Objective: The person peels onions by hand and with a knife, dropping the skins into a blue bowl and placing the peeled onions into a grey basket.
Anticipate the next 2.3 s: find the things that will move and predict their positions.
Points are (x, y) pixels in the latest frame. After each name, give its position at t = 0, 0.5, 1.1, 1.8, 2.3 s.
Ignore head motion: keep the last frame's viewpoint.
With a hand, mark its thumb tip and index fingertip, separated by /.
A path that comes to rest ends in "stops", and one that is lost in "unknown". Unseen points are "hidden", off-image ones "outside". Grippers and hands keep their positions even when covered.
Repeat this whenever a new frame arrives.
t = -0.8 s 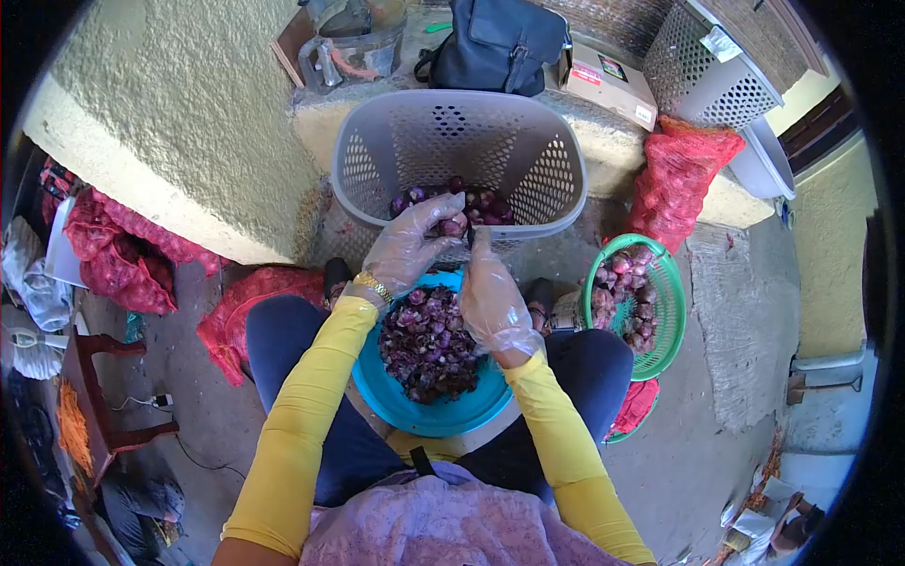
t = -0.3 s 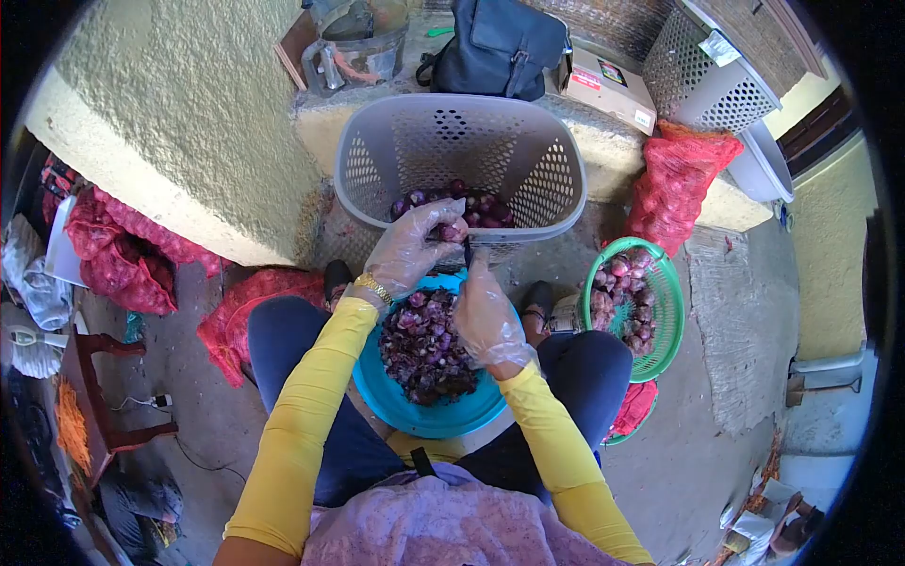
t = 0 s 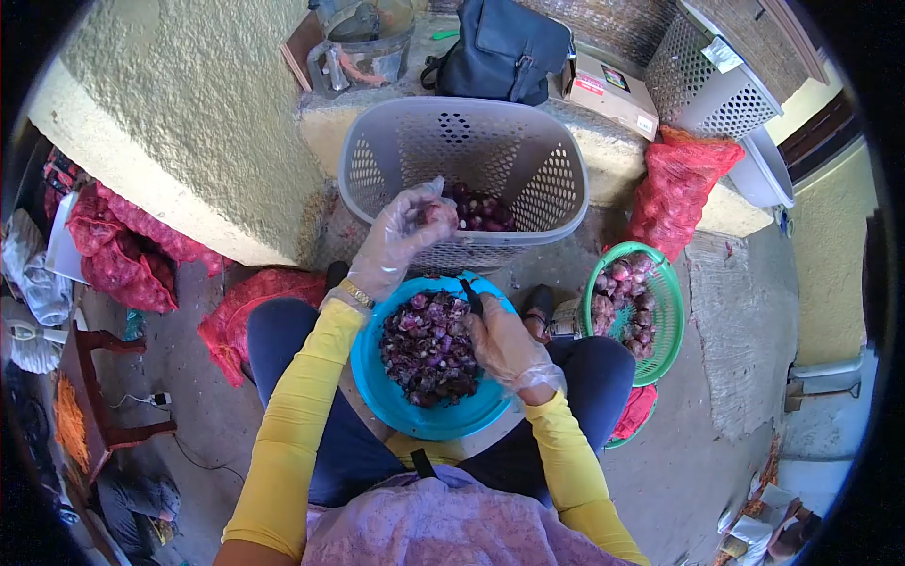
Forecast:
red onion: (436, 215) (429, 218) (461, 265) (445, 244) (445, 238)
small black-handled knife: (471, 294) (476, 293) (475, 306) (551, 249) (488, 225)
left hand: (447, 233)/(445, 192) (425, 201)/(430, 185) (466, 246)/(476, 245) (436, 213)/(467, 217) (429, 190)/(455, 219)
right hand: (473, 320)/(478, 298) (503, 324)/(485, 287) (495, 326)/(488, 303) (547, 275)/(548, 255) (458, 258)/(481, 219)

